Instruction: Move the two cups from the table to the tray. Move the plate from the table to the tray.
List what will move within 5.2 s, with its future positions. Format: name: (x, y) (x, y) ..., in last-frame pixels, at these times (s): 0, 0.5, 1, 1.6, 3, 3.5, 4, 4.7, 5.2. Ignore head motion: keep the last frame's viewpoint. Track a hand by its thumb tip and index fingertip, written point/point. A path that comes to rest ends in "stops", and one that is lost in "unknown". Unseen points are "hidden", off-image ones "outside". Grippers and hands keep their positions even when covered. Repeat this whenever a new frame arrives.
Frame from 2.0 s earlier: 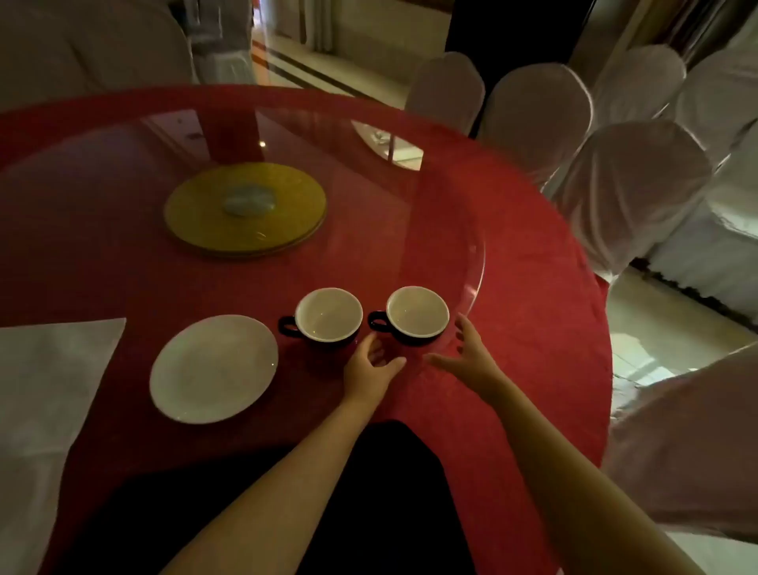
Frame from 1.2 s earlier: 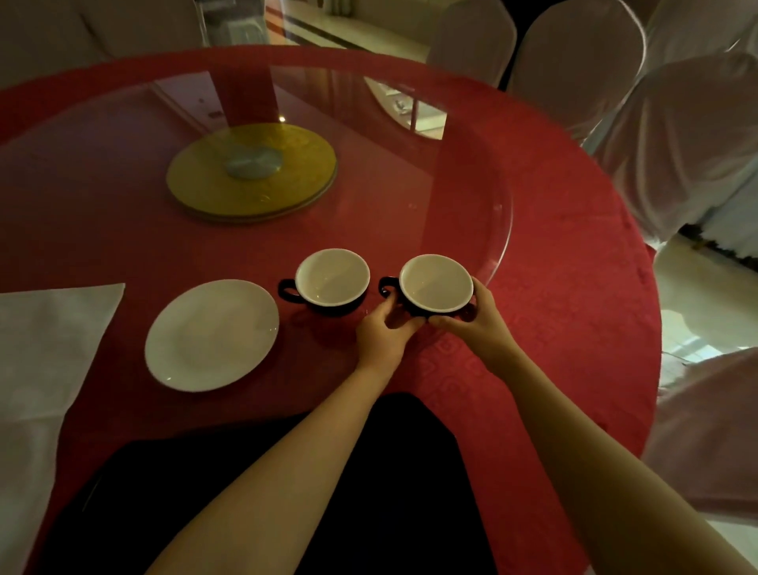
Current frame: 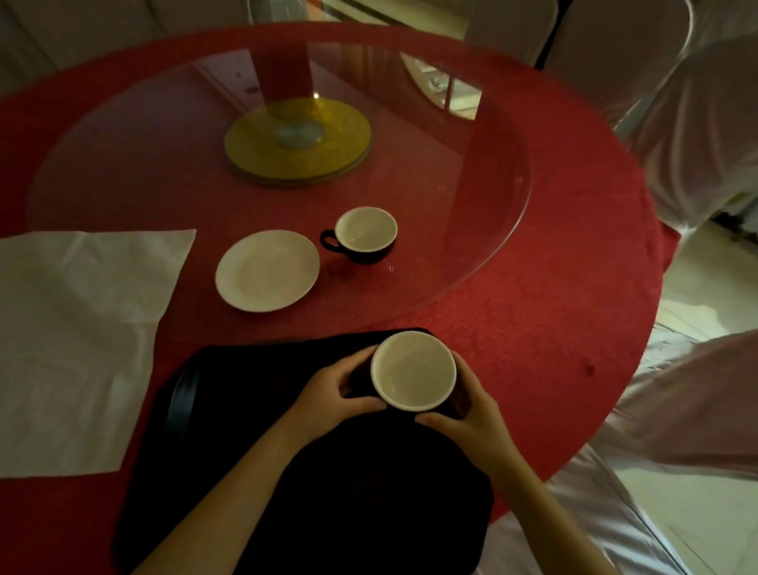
black cup with white interior: (413, 372) (403, 384) stops
black cup with white interior: (366, 235) (366, 235) (366, 235) (366, 235) (380, 242) (403, 344) (424, 478) (417, 491) (414, 493)
left hand: (388, 406)/(383, 344) (387, 417)/(372, 359) (389, 414)/(371, 357) (315, 277)/(290, 238) (366, 267)/(364, 226) (391, 391)/(363, 316) (422, 536)/(385, 449) (417, 549)/(377, 461) (319, 459)/(316, 427)
right hand: (415, 420)/(436, 350) (408, 425)/(422, 348) (414, 421)/(424, 342) (426, 320)/(436, 265) (382, 276)/(406, 238) (416, 394)/(434, 328) (443, 535)/(448, 460) (429, 553)/(451, 444) (406, 468)/(425, 396)

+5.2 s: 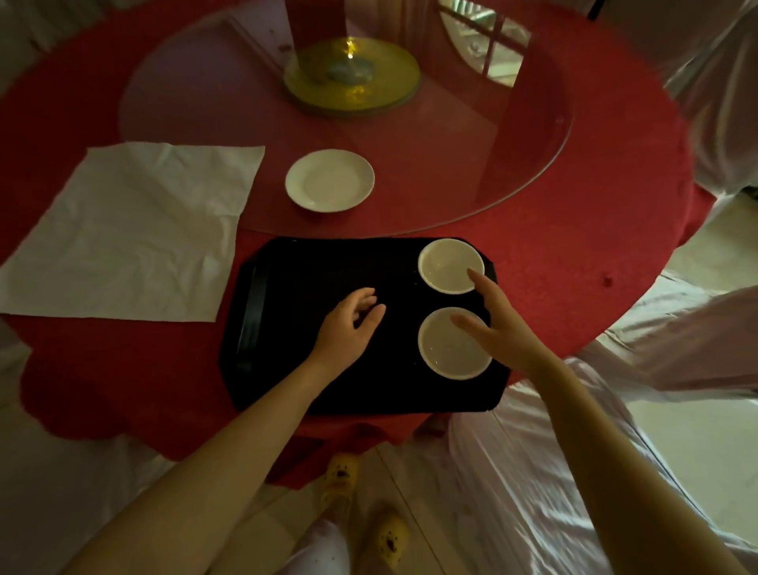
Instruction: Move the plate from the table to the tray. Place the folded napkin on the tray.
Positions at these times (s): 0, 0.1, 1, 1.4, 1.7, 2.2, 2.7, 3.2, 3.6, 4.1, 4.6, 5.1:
small white plate: (329, 180) (329, 180) (333, 184) (336, 188) (334, 186) (335, 228) (335, 284) (337, 295) (335, 295) (331, 295) (348, 294) (348, 294)
left hand: (380, 307)/(375, 291) (373, 291)/(367, 279) (305, 201)/(285, 163) (299, 192)/(291, 162) (295, 191)/(288, 160) (291, 233)/(282, 195) (290, 290)/(284, 250) (292, 302)/(289, 277) (289, 300)/(285, 277) (261, 284)/(267, 268) (184, 284)/(173, 254) (63, 309)/(83, 277)
right hand: (450, 315)/(467, 268) (436, 293)/(455, 247) (356, 204)/(373, 179) (363, 199)/(367, 177) (364, 199)/(366, 171) (366, 243)/(373, 207) (370, 300)/(378, 266) (368, 304)/(373, 282) (365, 310)/(370, 277) (363, 308)/(372, 286) (240, 276)/(255, 249) (183, 312)/(188, 303)

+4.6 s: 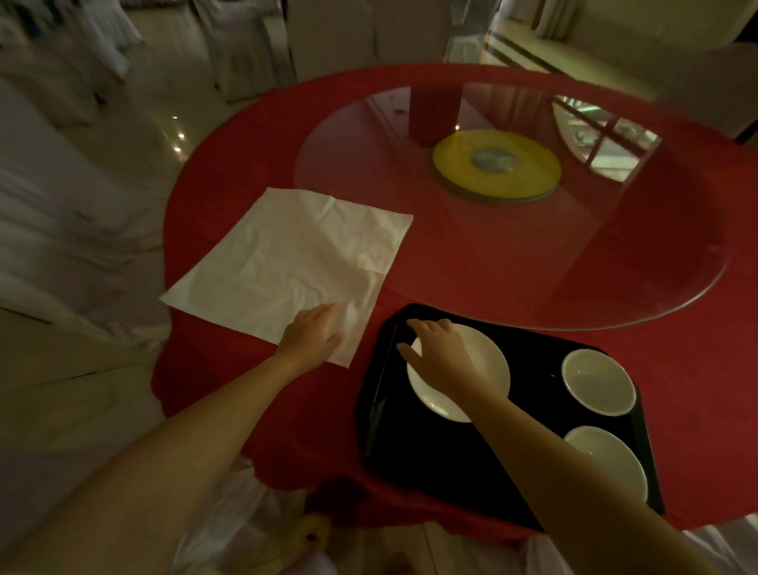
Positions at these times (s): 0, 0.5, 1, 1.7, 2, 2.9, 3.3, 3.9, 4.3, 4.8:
white cloth napkin: (302, 270) (302, 270) (301, 260) (274, 252) (282, 258) (322, 269) (320, 268) (320, 267) (340, 225) (371, 177)
left hand: (341, 332)/(336, 301) (231, 322)/(250, 298) (177, 301)/(192, 296) (148, 241)/(149, 239) (179, 214)/(188, 214) (246, 202)/(246, 203) (247, 203)/(250, 202) (251, 204)/(254, 204) (249, 169)/(252, 165) (282, 112)/(284, 107)
right hand: (399, 341)/(412, 317) (326, 353)/(330, 344) (330, 332)/(329, 335) (331, 300)/(325, 299) (357, 260)/(350, 257) (396, 225)/(398, 226) (395, 228)/(396, 226) (400, 226)/(400, 228) (430, 191)/(430, 188) (498, 179)/(498, 171)

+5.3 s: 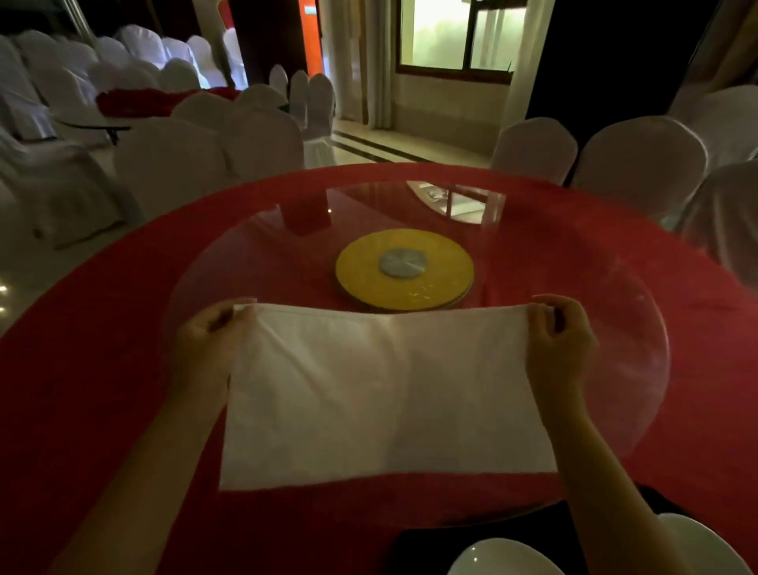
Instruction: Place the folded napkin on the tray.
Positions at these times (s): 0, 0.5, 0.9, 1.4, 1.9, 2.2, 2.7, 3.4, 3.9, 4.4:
white cloth napkin: (388, 394) (410, 420) (410, 420) (410, 420) (414, 421) (413, 416) (407, 413) (410, 407) stops
left hand: (250, 307)/(254, 300) (335, 361)/(329, 339) (362, 394)/(342, 368) (340, 376)/(330, 357) (320, 369)/(322, 366) (320, 369)/(319, 364) (315, 366)/(315, 369) (360, 423)/(348, 391) (332, 427)/(306, 398) (431, 412)/(426, 379)
right hand: (538, 306)/(534, 298) (446, 355)/(460, 337) (428, 385)/(438, 358) (499, 381)/(497, 363) (520, 357)/(517, 351) (514, 346)/(513, 340) (507, 343)/(507, 343) (384, 433)/(388, 396) (508, 406)/(528, 383) (536, 406)/(552, 407)

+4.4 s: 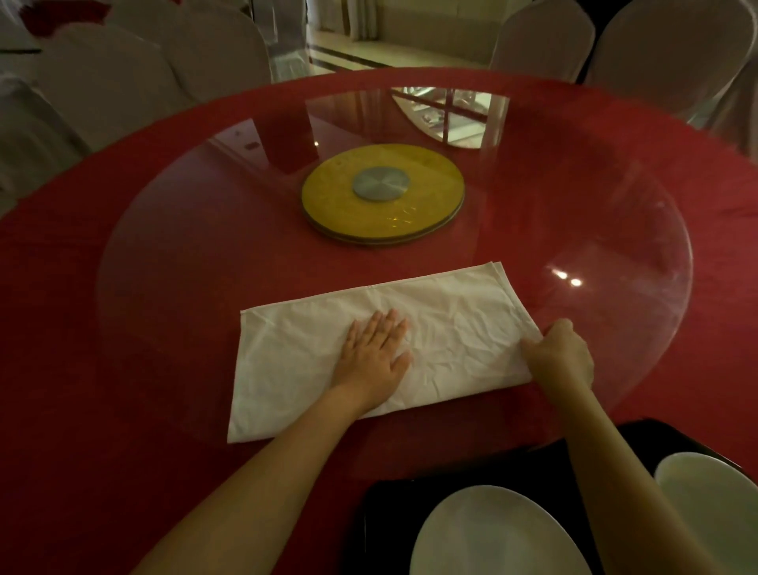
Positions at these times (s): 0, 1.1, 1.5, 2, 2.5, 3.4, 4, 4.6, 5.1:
white cloth napkin: (388, 347) (328, 350) (320, 356) (306, 359) (301, 361) (306, 362) (294, 360) (270, 380) (236, 402)
left hand: (408, 351)/(402, 314) (280, 296)/(288, 290) (253, 309)/(260, 304) (235, 302)/(238, 294) (225, 309)/(215, 294) (270, 354)/(255, 324) (381, 412)/(354, 381) (243, 460)/(259, 439) (173, 494)/(185, 483)
right hand: (531, 338)/(549, 337) (294, 405)/(293, 411) (257, 433)/(248, 433) (221, 427)/(222, 429) (205, 438)/(213, 429) (345, 327)/(361, 292) (350, 335)/(361, 323) (388, 372)/(363, 363) (317, 391)/(312, 388)

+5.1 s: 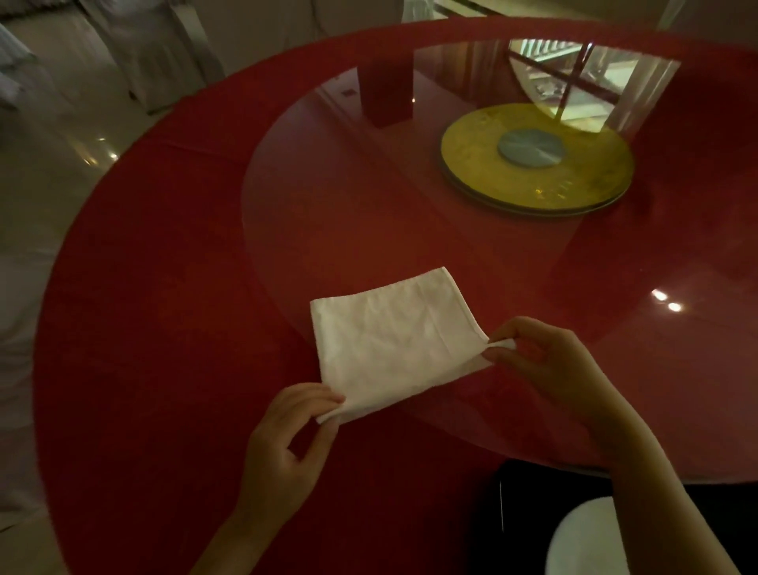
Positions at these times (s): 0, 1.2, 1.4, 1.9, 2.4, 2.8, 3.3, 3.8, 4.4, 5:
white cloth napkin: (397, 341) (393, 317) (396, 317) (393, 319) (393, 319) (395, 321) (413, 310) (576, 382) outside outside
left hand: (338, 410)/(344, 403) (318, 280)/(316, 284) (327, 276)/(321, 282) (329, 271)/(321, 255) (339, 305)/(322, 274) (329, 310)/(306, 296) (342, 289)/(344, 286) (598, 359)/(643, 357) outside outside
right hand: (482, 353)/(484, 348) (464, 279)/(465, 276) (465, 273)/(471, 277) (452, 269)/(458, 251) (449, 304)/(467, 274) (467, 301)/(482, 295) (485, 295)/(492, 300) (572, 394)/(492, 388) outside outside

